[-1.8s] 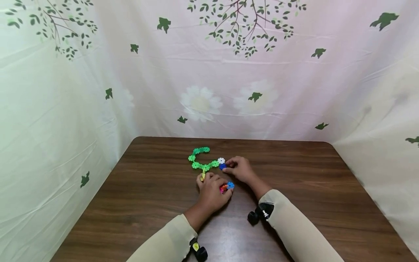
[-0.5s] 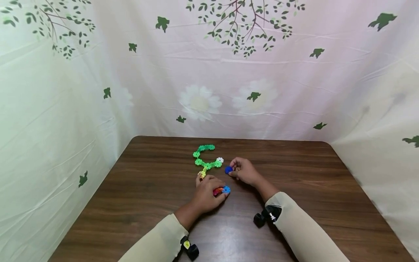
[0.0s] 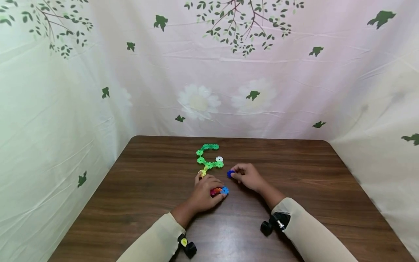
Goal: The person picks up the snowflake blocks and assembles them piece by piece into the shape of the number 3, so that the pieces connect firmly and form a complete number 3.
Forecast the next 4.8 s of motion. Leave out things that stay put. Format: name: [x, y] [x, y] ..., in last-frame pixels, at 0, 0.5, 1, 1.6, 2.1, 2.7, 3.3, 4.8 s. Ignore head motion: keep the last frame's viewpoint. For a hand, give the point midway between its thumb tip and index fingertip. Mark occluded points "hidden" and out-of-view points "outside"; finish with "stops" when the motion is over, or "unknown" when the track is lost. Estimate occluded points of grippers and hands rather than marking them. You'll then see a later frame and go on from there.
dark blue snowflake block: [230, 174] [231, 179] [231, 182] [230, 184] stops
right hand: [234, 175] [236, 182] [236, 185] [234, 186] [234, 187] [233, 189] [236, 185] [232, 160]

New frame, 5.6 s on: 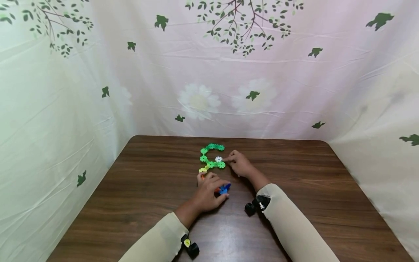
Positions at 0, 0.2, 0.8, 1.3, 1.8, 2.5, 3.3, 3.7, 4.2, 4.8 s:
white snowflake block: [219, 159] [219, 159] [226, 161] [229, 163] [231, 166] [234, 177] [232, 180] stops
right hand: [229, 162] [228, 161] [231, 162] [232, 164] [235, 166] [237, 176] [236, 181] [236, 182] stops

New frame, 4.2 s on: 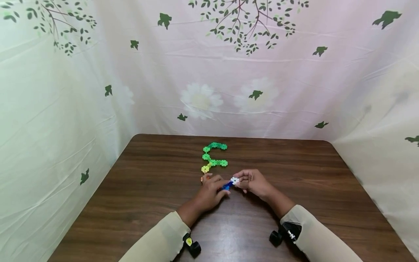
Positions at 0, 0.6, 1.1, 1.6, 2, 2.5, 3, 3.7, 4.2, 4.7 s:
left hand: [234, 189] [235, 190] [235, 189] [236, 190] [224, 175] [209, 160] stops
right hand: [238, 183] [239, 184] [238, 184] [238, 182] [239, 178] [234, 175] [218, 177] [211, 187] stops

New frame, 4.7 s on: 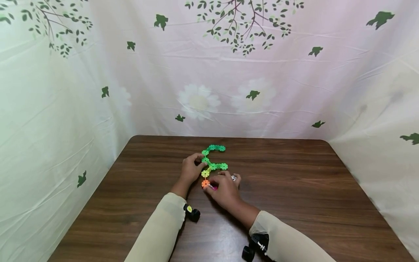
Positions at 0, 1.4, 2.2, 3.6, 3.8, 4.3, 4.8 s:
dark blue snowflake block: hidden hidden hidden [244, 160] [239, 155] [233, 154] [233, 154]
white snowflake block: [234, 178] [243, 166] [243, 166] [238, 157] [234, 154] [228, 153] [228, 153]
left hand: [208, 160] [210, 165] [211, 165] [213, 170] [213, 171] [215, 179] [213, 179]
right hand: [208, 188] [230, 188] [221, 180] [227, 175] [228, 174] [230, 177] [230, 177]

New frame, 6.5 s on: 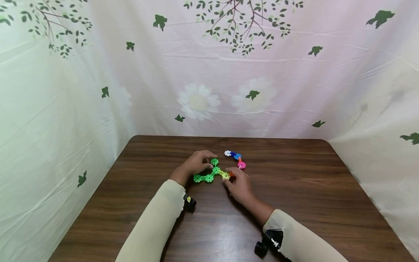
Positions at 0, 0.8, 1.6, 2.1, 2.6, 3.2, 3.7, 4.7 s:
dark blue snowflake block: [232, 154] [232, 154] [219, 152] [219, 153] [219, 153] [219, 153] [217, 152] [214, 152]
white snowflake block: [228, 153] [227, 153] [215, 154] [214, 154] [214, 154] [214, 154] [212, 154] [209, 155]
left hand: [217, 162] [218, 163] [215, 170] [215, 171] [216, 171] [216, 171] [216, 173] [216, 175]

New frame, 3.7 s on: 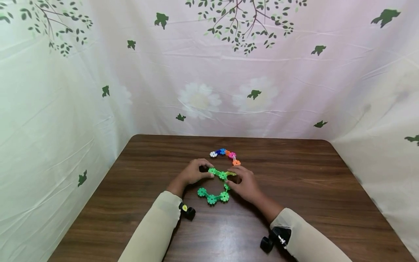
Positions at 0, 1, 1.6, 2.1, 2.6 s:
multicolored snowflake block chain: [223, 175] [223, 175] [225, 174] [229, 172] [231, 171]
left hand: [217, 173] [217, 175] [220, 176] [223, 171] [225, 169]
right hand: [230, 177] [231, 177] [234, 174] [237, 172] [238, 171]

